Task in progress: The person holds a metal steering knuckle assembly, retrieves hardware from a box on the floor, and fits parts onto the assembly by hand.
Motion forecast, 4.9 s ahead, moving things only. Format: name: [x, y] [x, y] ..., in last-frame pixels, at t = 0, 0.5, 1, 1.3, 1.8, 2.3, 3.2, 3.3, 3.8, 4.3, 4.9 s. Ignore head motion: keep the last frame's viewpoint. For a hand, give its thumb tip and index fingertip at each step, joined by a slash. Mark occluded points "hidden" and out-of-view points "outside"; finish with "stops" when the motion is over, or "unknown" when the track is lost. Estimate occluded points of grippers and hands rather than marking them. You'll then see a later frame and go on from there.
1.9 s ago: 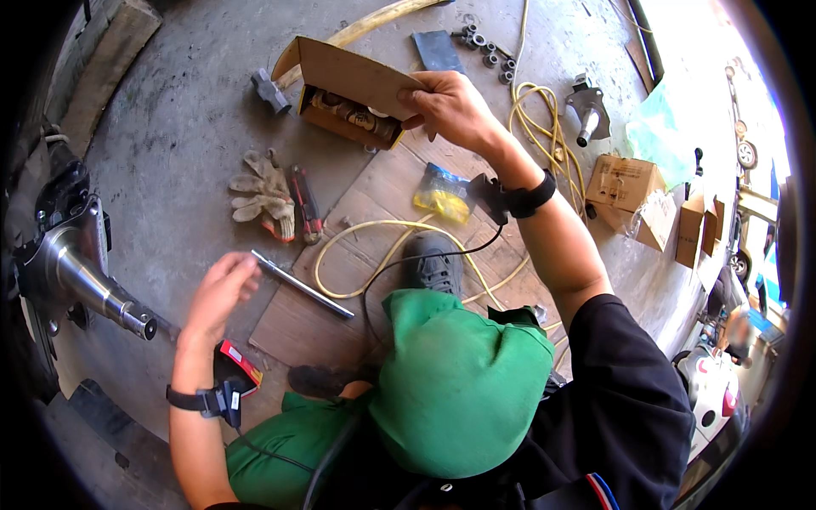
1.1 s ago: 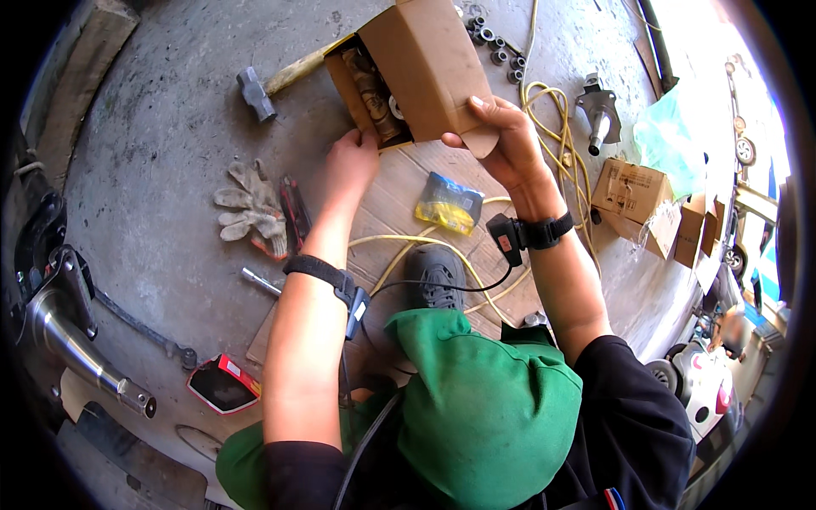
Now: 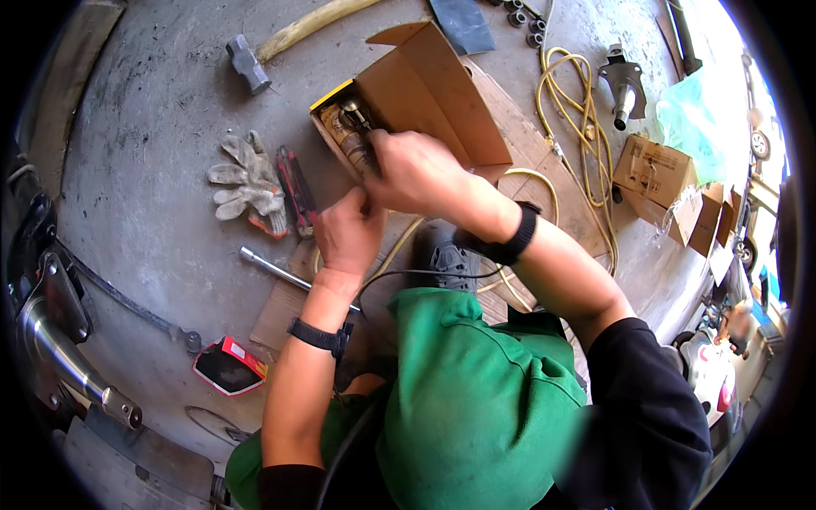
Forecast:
open cardboard parts box: [402, 108] [409, 111] [396, 118] [409, 127] [409, 127] [397, 124] [404, 108] [406, 107] [400, 116] stops
paper-wrapped kingpin: [351, 140] [366, 123] [434, 109] [473, 121] [459, 121] [426, 98] [438, 111] stops
left hand: [377, 196]/[372, 204] [393, 181]/[381, 197] [372, 184]/[361, 200] [355, 182]/[347, 174] [359, 152]/[375, 105] [356, 168]/[356, 105] [358, 170]/[339, 110] stops
right hand: [380, 172]/[387, 162] [372, 141]/[388, 151] [422, 135]/[422, 137] [462, 142]/[456, 134] [450, 140]/[456, 132] [417, 134]/[411, 116] [377, 157]/[380, 147] [369, 162]/[370, 154] [392, 126]/[395, 92] [382, 136]/[389, 105] [394, 162]/[398, 159]

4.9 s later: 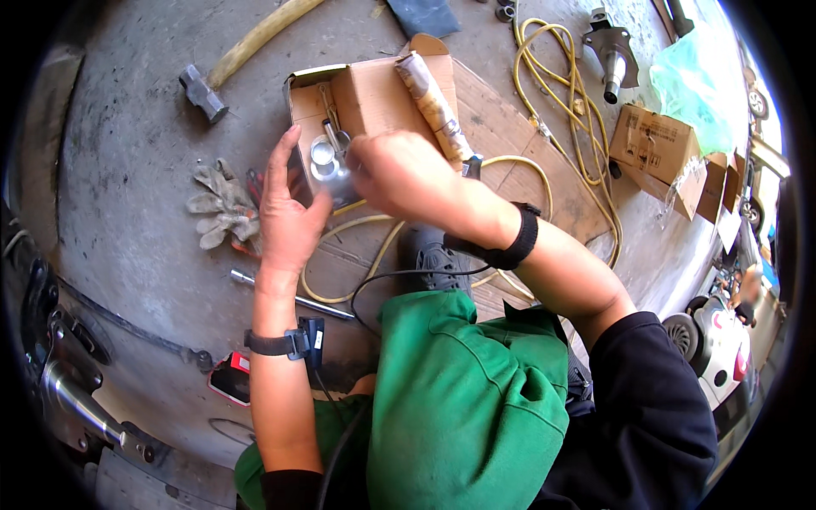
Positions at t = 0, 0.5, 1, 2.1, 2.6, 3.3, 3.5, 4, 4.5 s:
open cardboard parts box: [363, 117] [368, 114] [348, 124] [344, 134] stops
metal steering knuckle with spindle: [61, 380] [61, 380] [61, 380] [61, 380] [61, 380] [63, 380] [63, 386] [64, 387] [65, 397]
thin metal shim washer: hidden hidden [348, 125] [185, 226] hidden hidden hidden hidden hidden
left hand: [326, 188]/[297, 129] [325, 186]/[294, 129] [325, 188]/[285, 132] [189, 243]/[189, 228] [131, 270]/[138, 252] [97, 251]/[93, 244] [94, 251]/[89, 243] [89, 262]/[83, 253] [89, 264]/[85, 253]
right hand: [361, 170]/[366, 166] [335, 157]/[343, 150] [351, 128]/[361, 125] [184, 232]/[194, 222] [133, 282]/[142, 251] [65, 373]/[73, 327] [68, 387]/[74, 343] [83, 361]/[78, 322] [77, 379]/[67, 352]

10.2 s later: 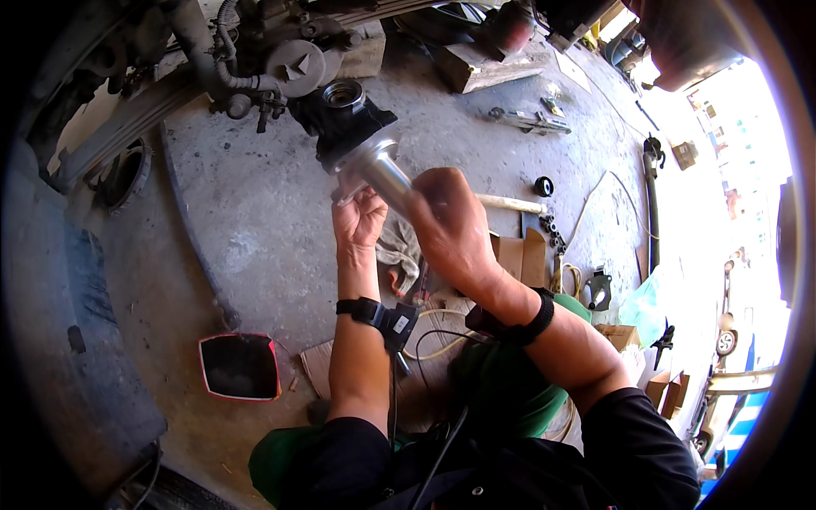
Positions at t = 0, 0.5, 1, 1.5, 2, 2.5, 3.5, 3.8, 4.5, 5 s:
metal steering knuckle with spindle: [363, 153] [365, 153] [368, 153] [380, 149] [389, 148] [368, 141] [362, 170] [357, 174] [334, 141] [321, 140]
left hand: [346, 171]/[359, 160] [348, 173]/[362, 162] [349, 169]/[367, 158] [359, 171]/[372, 160] [364, 173]/[374, 171] [353, 174]/[359, 165] [344, 166]/[338, 172] [339, 168]/[337, 167] [329, 182]/[332, 178] [335, 184]/[339, 179]
right hand: [415, 197]/[427, 186] [416, 197]/[426, 187] [419, 196]/[429, 185] [424, 192]/[432, 183] [428, 190]/[434, 182] [417, 189]/[428, 180] [416, 183]/[428, 180] [412, 183]/[426, 180] [400, 196]/[423, 184] [394, 201]/[418, 189]

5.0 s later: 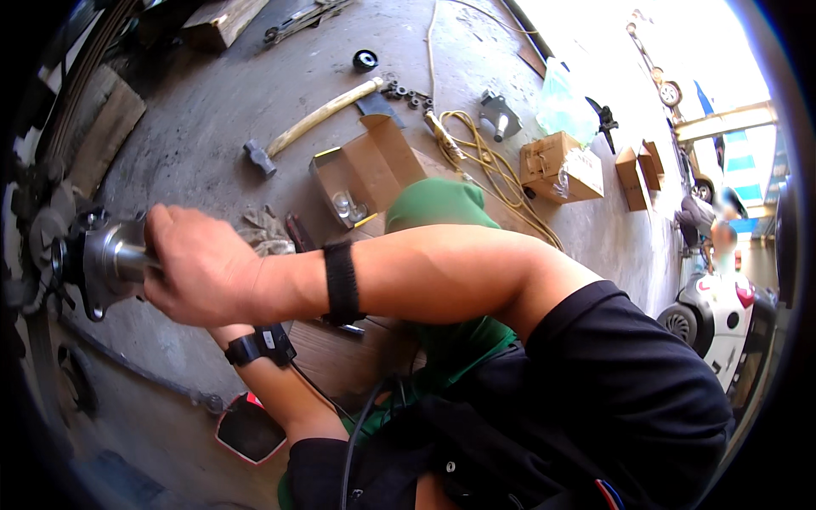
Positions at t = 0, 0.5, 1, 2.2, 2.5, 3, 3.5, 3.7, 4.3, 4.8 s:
metal steering knuckle with spindle: [108, 259] [109, 259] [111, 258] [119, 256] [120, 258] [120, 253] [130, 243] [130, 245] [133, 239] [134, 237]
left hand: [167, 250]/[166, 244] [169, 248]/[169, 241] [168, 252]/[169, 243] [161, 247]/[161, 234] [162, 250]/[163, 236] [161, 252]/[163, 236] [155, 248]/[156, 230] [151, 253]/[152, 233] [155, 241]/[156, 226] [155, 244]/[156, 224]

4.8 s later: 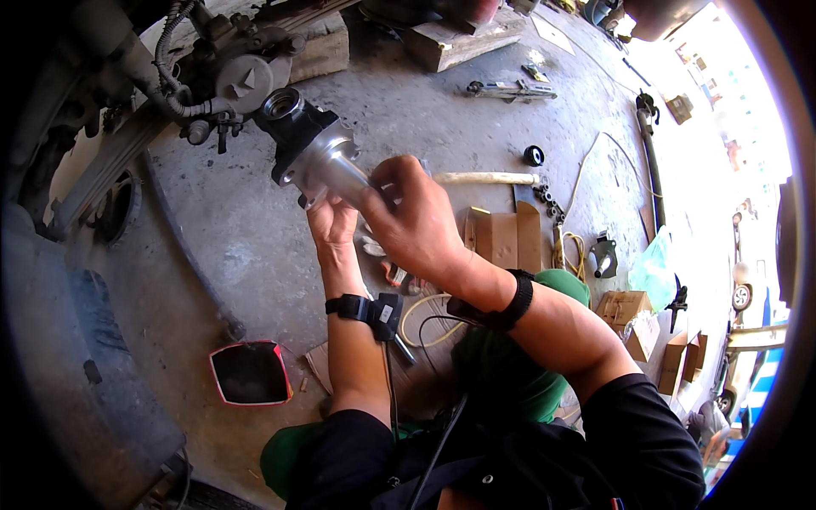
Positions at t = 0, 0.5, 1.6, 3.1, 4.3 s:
metal steering knuckle with spindle: [318, 153] [319, 153] [319, 154] [295, 161] [324, 154]
left hand: [314, 173]/[326, 160] [310, 183]/[320, 160] [322, 193]/[317, 172] [304, 193]/[317, 178] [321, 172]/[322, 160]
right hand: [365, 194]/[387, 178] [366, 192]/[389, 178] [367, 195]/[388, 178] [352, 204]/[372, 185] [369, 197]/[390, 180]

